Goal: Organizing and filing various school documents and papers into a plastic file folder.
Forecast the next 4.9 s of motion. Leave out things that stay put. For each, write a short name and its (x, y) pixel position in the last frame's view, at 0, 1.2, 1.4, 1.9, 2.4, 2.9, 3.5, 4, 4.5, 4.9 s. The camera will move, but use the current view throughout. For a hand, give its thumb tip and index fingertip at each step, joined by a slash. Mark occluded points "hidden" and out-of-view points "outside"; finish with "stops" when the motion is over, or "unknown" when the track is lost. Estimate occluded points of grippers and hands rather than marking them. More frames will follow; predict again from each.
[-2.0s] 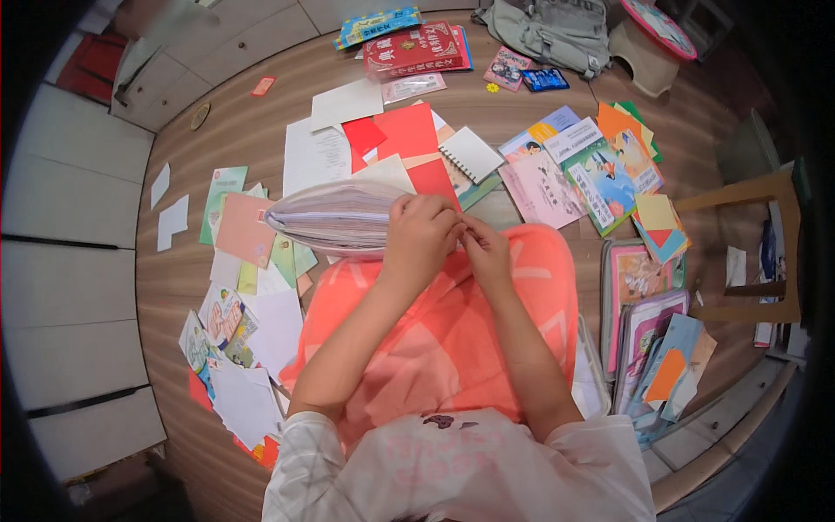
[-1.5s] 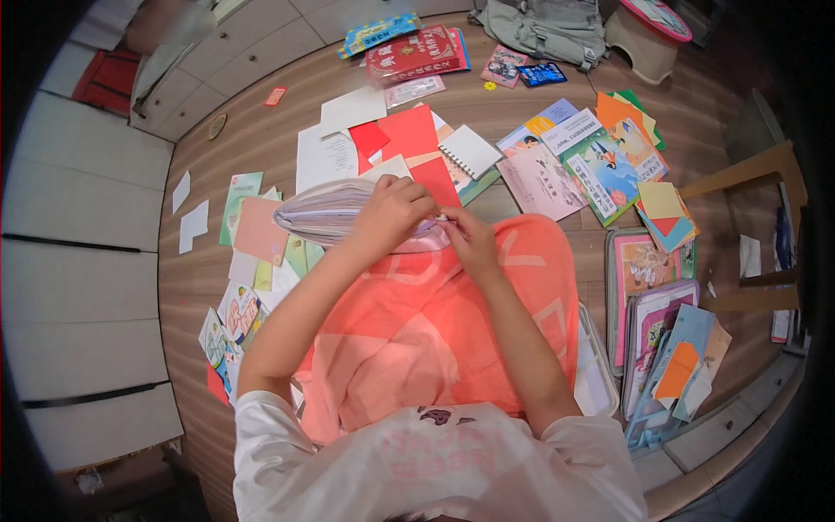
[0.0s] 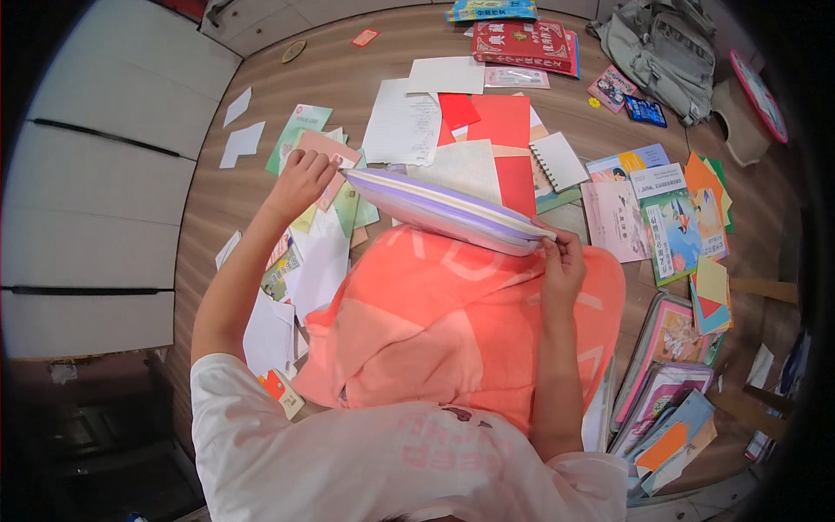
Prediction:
translucent purple zip file folder: (444, 213) (516, 230) (505, 320) (574, 309) (573, 324) (515, 339) (507, 122) (481, 86) stops
folded white test paper: (283, 201) (283, 201) (283, 201) (283, 201) (283, 201) (283, 201) (283, 201) (281, 203) (272, 209) (341, 248)
left hand: (326, 177)/(334, 164) (329, 219)/(369, 214) (396, 313)/(421, 308) (376, 377)/(420, 351) (390, 367)/(430, 367) (389, 344)/(418, 342) (198, 198)/(230, 185) (296, 225)/(284, 218) (265, 233)/(272, 229) (332, 284)/(340, 270)

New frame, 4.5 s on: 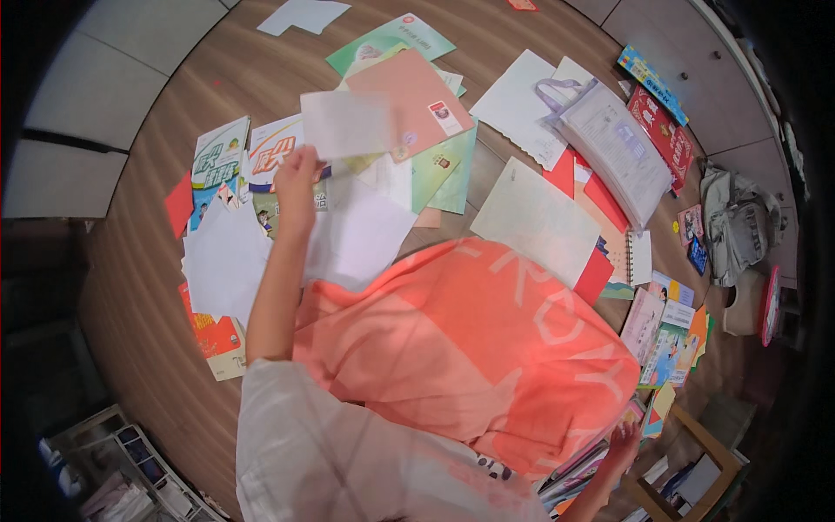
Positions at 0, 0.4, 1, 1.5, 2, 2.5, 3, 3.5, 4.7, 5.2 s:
translucent purple zip file folder: (616, 150) (616, 150) (616, 150) (616, 150) (616, 150) (616, 150) (616, 150) (616, 150) (612, 147) (546, 130)
folded white test paper: (347, 125) (529, 313) (532, 448) (581, 455) (539, 471) (568, 468) (578, 446) (567, 461) (572, 398) (586, 422)
left hand: (314, 150)/(323, 148) (443, 309)/(455, 292) (509, 397)/(521, 361) (519, 430)/(525, 378) (511, 410)/(521, 372) (520, 448)/(553, 432) (507, 417)/(527, 420) (524, 440)/(553, 410) (633, 239)/(647, 204) (510, 184)/(536, 167)
right hand: (638, 429)/(634, 421) (571, 355)/(581, 308) (527, 423)/(522, 425) (614, 437)/(599, 423) (572, 458)/(568, 436) (584, 446)/(570, 431) (615, 433)/(602, 415) (604, 427)/(585, 409) (544, 426)/(537, 392) (573, 404)/(566, 396)

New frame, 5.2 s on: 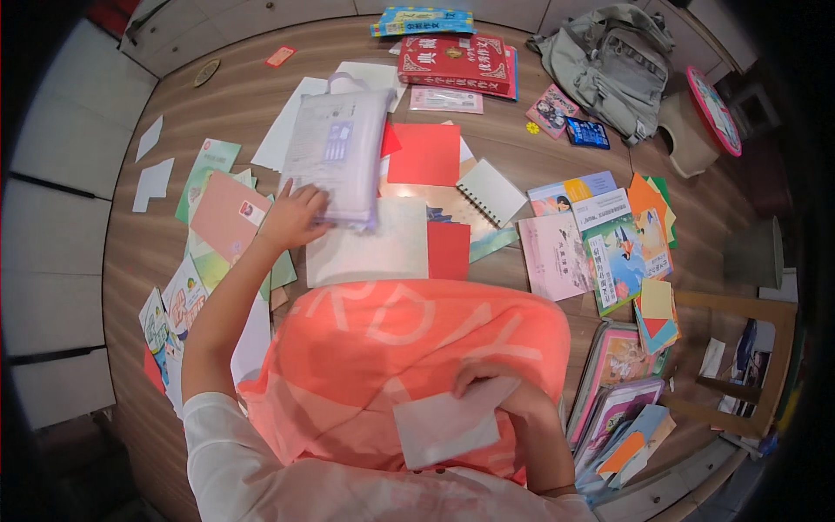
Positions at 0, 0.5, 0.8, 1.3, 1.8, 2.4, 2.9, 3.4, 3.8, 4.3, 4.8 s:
translucent purple zip file folder: (337, 154) (316, 157) (291, 181) (281, 480) outside outside outside (420, 505) (418, 518) outside outside
folded white test paper: (450, 423) (454, 384) (534, 347) (478, 405) (520, 445) (542, 463) (544, 468) (540, 480) outside (549, 514) (561, 477)
left hand: (318, 229)/(329, 198) (336, 222)/(353, 200) (250, 182)/(260, 159) (152, 439)/(171, 411) (254, 496)/(229, 442) outside outside (568, 428)/(558, 420) (559, 379)/(552, 393) (482, 504)/(481, 492) (450, 482)/(463, 482)
right hand: (469, 395)/(458, 391) (455, 333)/(444, 330) (535, 299)/(497, 301) (444, 332)/(441, 300) (523, 393)/(533, 391) (569, 412)/(572, 409) (570, 419)/(571, 424) (564, 433)/(567, 434) (503, 510)/(502, 504) (580, 469)/(549, 471) (586, 488)/(578, 466)

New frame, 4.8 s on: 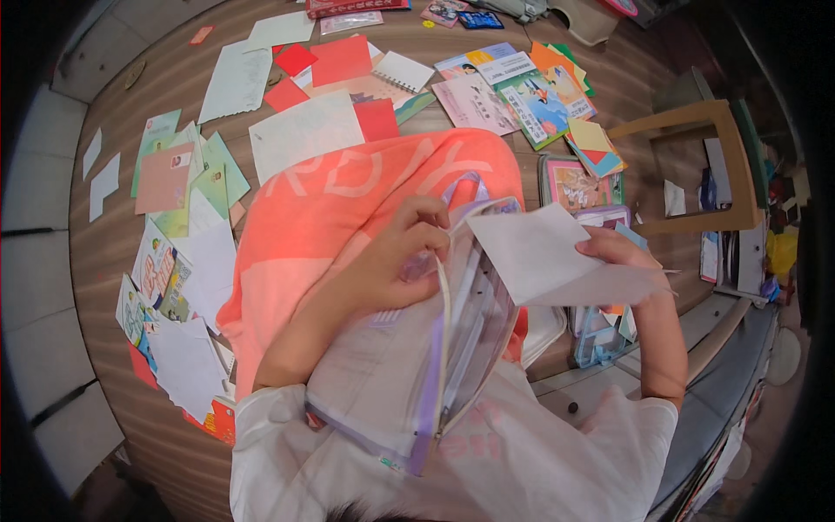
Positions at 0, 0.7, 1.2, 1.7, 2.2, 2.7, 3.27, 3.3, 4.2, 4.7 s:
translucent purple zip file folder: (411, 346) (403, 363) (394, 367) (388, 364) (382, 361) (403, 357) stops
folded white test paper: (555, 258) (547, 278) (530, 275) (494, 289) (490, 288) (518, 213) (459, 207) (468, 216) (475, 229) (540, 148)
left hand: (435, 277)/(444, 256) (438, 268)/(468, 259) (431, 279)/(452, 287) (428, 290)/(441, 306) (416, 281)/(429, 287) (468, 271)/(471, 249) (408, 173)/(420, 162) (400, 171)/(413, 155) (368, 218)/(377, 167) (426, 141)/(443, 129)
right hand: (585, 255)/(566, 246) (565, 238)/(549, 205) (558, 211)/(545, 220) (528, 238)/(497, 236) (543, 255)/(502, 240) (586, 196)/(595, 190) (618, 272)/(605, 250) (616, 282)/(595, 258) (546, 222)/(504, 200) (616, 175)/(613, 144)

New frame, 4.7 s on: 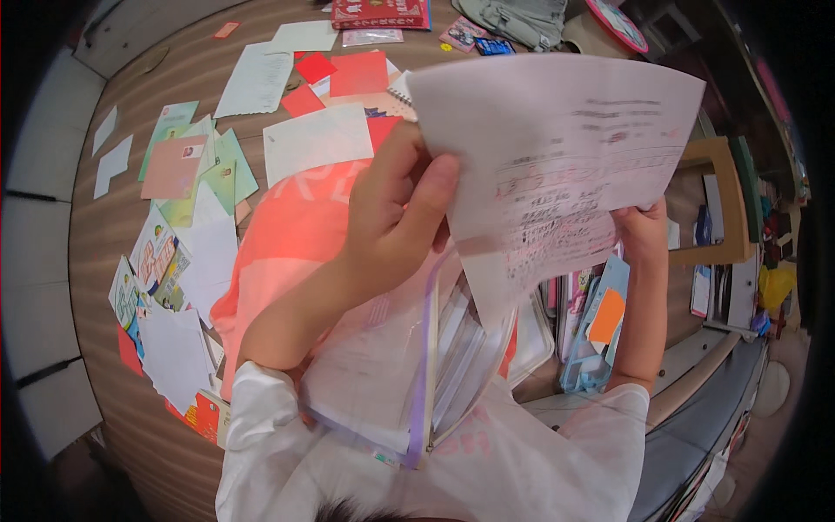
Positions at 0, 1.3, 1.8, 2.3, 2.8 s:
translucent purple zip file folder: (398, 352) (398, 352) (388, 317) (396, 309) (381, 299)
folded white test paper: (541, 176) (579, 299) (524, 352) (502, 376) (488, 364)
left hand: (444, 159)/(459, 151) (553, 447)/(574, 421) (437, 423)/(450, 401) (409, 409)/(421, 384) (311, 477)/(374, 404)
right hand: (611, 207)/(611, 178) (644, 271)/(639, 264) (605, 311)/(572, 289) (461, 321)/(430, 310) (426, 321)/(417, 305)

